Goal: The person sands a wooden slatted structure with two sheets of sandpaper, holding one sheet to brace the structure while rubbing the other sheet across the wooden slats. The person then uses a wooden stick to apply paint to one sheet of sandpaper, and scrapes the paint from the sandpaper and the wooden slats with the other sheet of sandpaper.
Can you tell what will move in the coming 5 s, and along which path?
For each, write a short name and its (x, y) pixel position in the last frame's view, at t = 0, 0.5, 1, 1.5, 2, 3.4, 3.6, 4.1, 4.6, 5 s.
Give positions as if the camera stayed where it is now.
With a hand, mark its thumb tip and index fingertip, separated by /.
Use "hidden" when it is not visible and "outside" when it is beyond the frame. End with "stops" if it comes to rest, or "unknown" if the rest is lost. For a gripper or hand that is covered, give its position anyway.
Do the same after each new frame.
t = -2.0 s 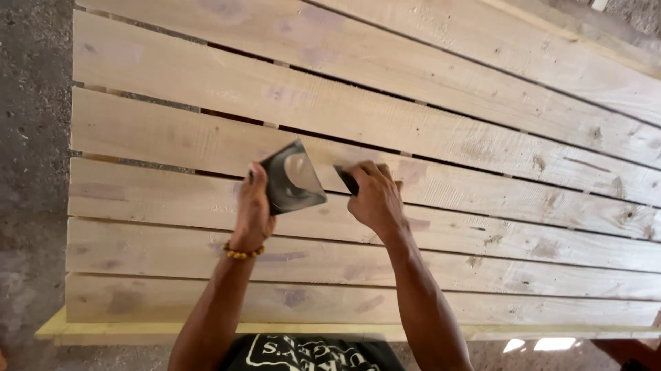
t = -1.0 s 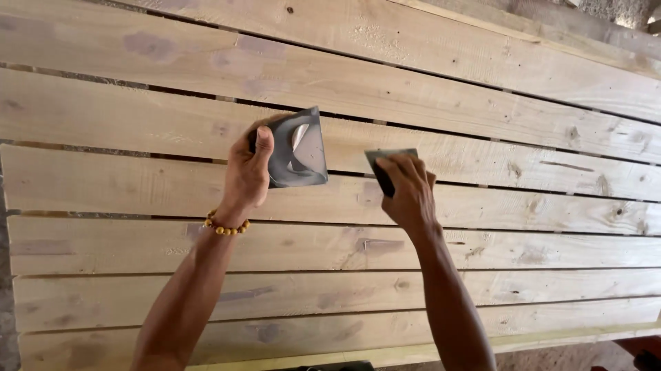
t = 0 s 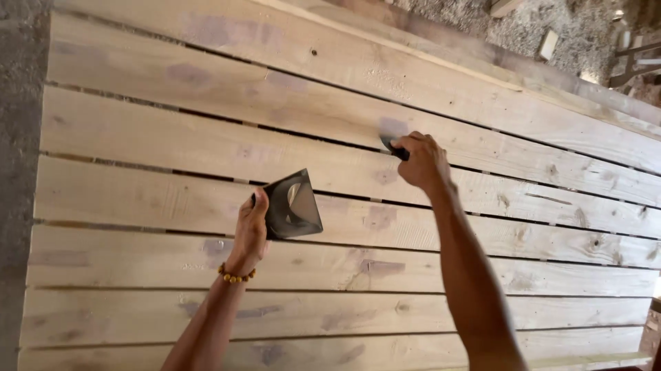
wide metal putty scraper with black grip, smeared with filler: (290, 207) (283, 222) (266, 225) (266, 234) (295, 206) (343, 130) (325, 116) (294, 146) (287, 163) (292, 173)
smaller metal putty scraper with black grip: (396, 146) (364, 104) (320, 74) (380, 72) (379, 108) (403, 160) (411, 107) (412, 83) (408, 95) (405, 94)
left hand: (258, 194)/(274, 206) (250, 202)/(276, 201) (230, 217)/(256, 219) (228, 218)/(258, 218) (258, 192)/(286, 192) (315, 120)/(328, 111) (300, 103)/(317, 92) (266, 135)/(286, 123) (260, 151)/(278, 142) (263, 162)/(279, 154)
right hand: (412, 161)/(398, 143) (377, 115)/(355, 97) (338, 94)/(315, 79) (391, 92)/(366, 77) (395, 124)/(376, 106) (410, 191)/(386, 158) (423, 125)/(411, 101) (426, 100)/(408, 79) (422, 113)/(408, 94) (422, 109)/(401, 91)

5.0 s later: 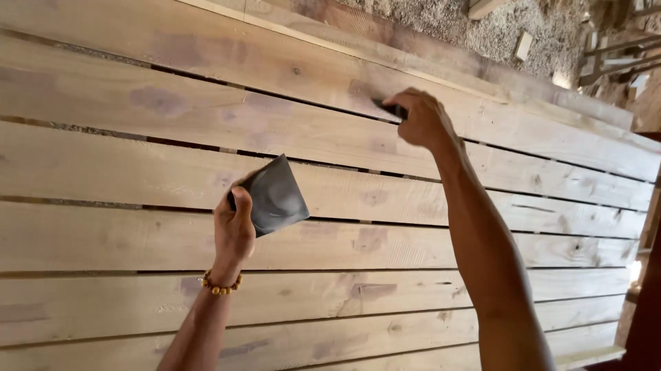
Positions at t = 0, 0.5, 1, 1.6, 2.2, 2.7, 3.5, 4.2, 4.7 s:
wide metal putty scraper with black grip, smeared with filler: (273, 197) (269, 199) (371, 271) (428, 295) (386, 253) (393, 243) (403, 239) (397, 242) (396, 240)
smaller metal putty scraper with black grip: (391, 107) (403, 119) (410, 289) (453, 307) (441, 136) (486, 125) (483, 136) (502, 130) (488, 177)
left hand: (240, 188)/(257, 174) (222, 192)/(258, 185) (348, 244)/(374, 242) (426, 288)/(426, 269) (364, 251)/(367, 229) (374, 236)/(374, 226) (390, 230)/(386, 220) (385, 232)/(386, 233) (374, 234)/(381, 240)
right hand: (409, 124)/(388, 104) (419, 135)/(400, 115) (404, 300)/(400, 294) (461, 326)/(443, 313) (455, 152)/(440, 131) (493, 140)/(479, 121) (499, 152)/(480, 134) (516, 145)/(499, 126) (492, 192)/(485, 174)

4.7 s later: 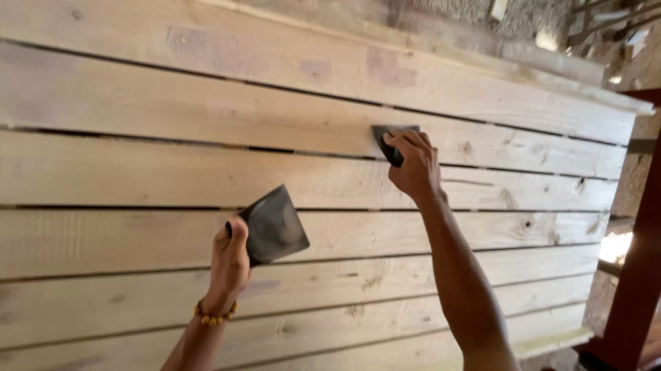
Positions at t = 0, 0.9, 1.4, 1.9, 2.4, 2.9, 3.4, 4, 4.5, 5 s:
wide metal putty scraper with black grip, smeared with filler: (272, 227) (255, 227) (312, 250) (336, 290) (266, 235) (268, 256) (269, 282) (330, 317) (338, 318) (303, 271)
smaller metal putty scraper with black grip: (393, 141) (386, 198) (354, 243) (371, 289) (388, 241) (377, 249) (362, 283) (363, 343) (365, 330) (367, 282)
left hand: (231, 222)/(257, 228) (206, 224)/(242, 227) (276, 232)/(300, 231) (325, 267)/(336, 264) (231, 235)/(252, 214) (224, 251)/(237, 268) (227, 280)/(255, 267) (300, 297)/(319, 303) (336, 318)/(342, 302) (281, 264)/(288, 257)
right hand: (400, 159)/(387, 138) (397, 214)/(381, 195) (362, 256)/(341, 240) (372, 309)/(360, 288) (387, 257)/(379, 234) (393, 264)/(377, 237) (354, 298)/(350, 278) (359, 352)/(358, 330) (369, 350)/(353, 328) (361, 301)/(354, 275)

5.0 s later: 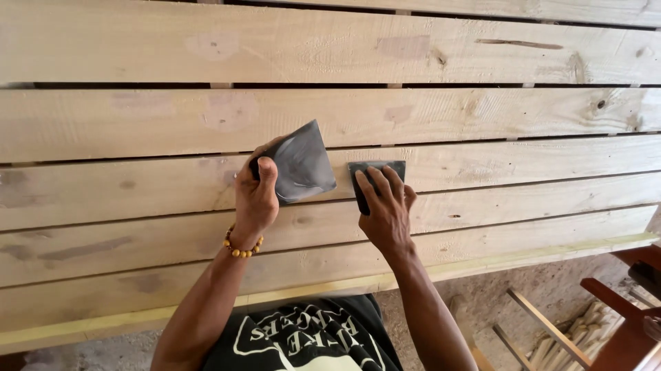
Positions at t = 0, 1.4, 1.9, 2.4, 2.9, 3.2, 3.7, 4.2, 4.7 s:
wide metal putty scraper with black grip, smeared with filler: (296, 164) (292, 178) (292, 179) (297, 177) (302, 170) (302, 188) (304, 187) (324, 200) (362, 210)
smaller metal putty scraper with black grip: (375, 180) (371, 179) (405, 191) (411, 168) (419, 170) (403, 190) (396, 191) (385, 200) (393, 230)
left hand: (267, 155)/(281, 151) (263, 167)/(275, 174) (257, 169)/(262, 192) (262, 164)/(269, 189) (268, 167)/(269, 193) (268, 173)/(273, 201) (272, 177)/(274, 202) (293, 183)/(297, 208) (341, 197)/(356, 190)
right hand: (370, 201)/(359, 172) (364, 199)/(356, 172) (396, 204)/(391, 183) (402, 184)/(398, 160) (424, 192)/(414, 162) (400, 205)/(390, 185) (394, 214)/(382, 190) (390, 216)/(380, 188) (390, 243)/(391, 216)

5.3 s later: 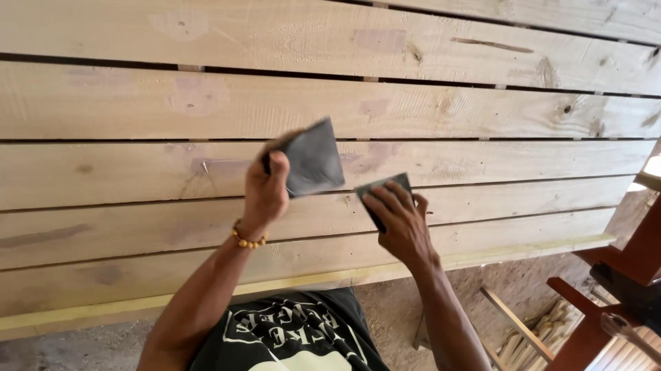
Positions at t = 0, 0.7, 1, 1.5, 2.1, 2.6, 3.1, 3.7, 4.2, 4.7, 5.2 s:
wide metal putty scraper with black grip, smeared with filler: (309, 160) (297, 183) (327, 233) (317, 248) (268, 225) (275, 225) (267, 227) (286, 240) (297, 300) outside outside
smaller metal putty scraper with black grip: (382, 197) (384, 202) (356, 257) (348, 259) (358, 218) (352, 234) (358, 235) (352, 269) (345, 302) outside outside
left hand: (286, 153)/(304, 139) (261, 172)/(289, 177) (304, 219)/(320, 221) (304, 249)/(323, 229) (237, 223)/(256, 204) (245, 221)/(264, 214) (238, 221)/(246, 233) (249, 229)/(272, 221) (260, 320)/(278, 274) outside outside
right hand: (381, 221)/(363, 198) (379, 217)/(370, 197) (351, 261)/(354, 237) (353, 283)/(331, 260) (352, 235)/(348, 211) (354, 258)/(341, 230) (355, 253)/(346, 229) (346, 268)/(339, 250) (347, 309)/(341, 290) outside outside

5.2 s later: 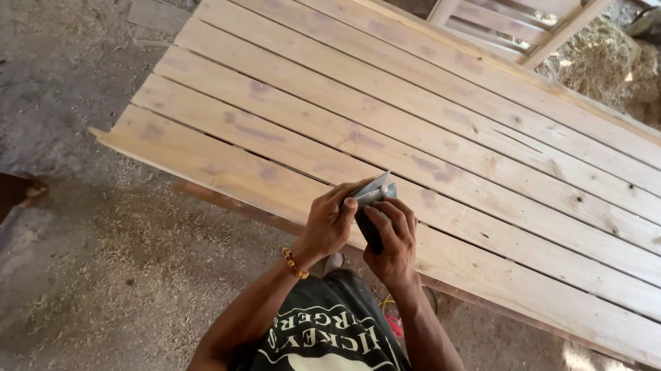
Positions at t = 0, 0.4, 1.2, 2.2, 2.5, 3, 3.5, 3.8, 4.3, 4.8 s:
wide metal putty scraper with black grip, smeared with filler: (367, 191) (324, 211) (308, 260) (383, 248) (323, 246) (317, 235) (304, 205) (306, 201) (332, 212) (394, 223)
smaller metal putty scraper with black grip: (373, 214) (342, 225) (364, 224) (412, 257) (394, 219) (375, 206) (369, 220) (381, 209) (374, 217) hidden
left hand: (357, 194)/(370, 178) (315, 218)/(324, 201) (309, 231)/(319, 245) (374, 239)/(374, 238) (303, 246)/(306, 248) (296, 230)/(305, 246) (287, 194)/(293, 210) (282, 195)/(282, 218) (314, 198)/(323, 204) (381, 213)/(384, 212)
right hand: (375, 231)/(368, 208) (345, 243)/(334, 219) (363, 234)/(364, 221) (424, 282)/(403, 264) (398, 229)/(387, 214) (371, 216)/(373, 199) (373, 234)/(364, 215) (388, 220)/(379, 202) (377, 233)/(370, 211) (421, 257)/(416, 241)

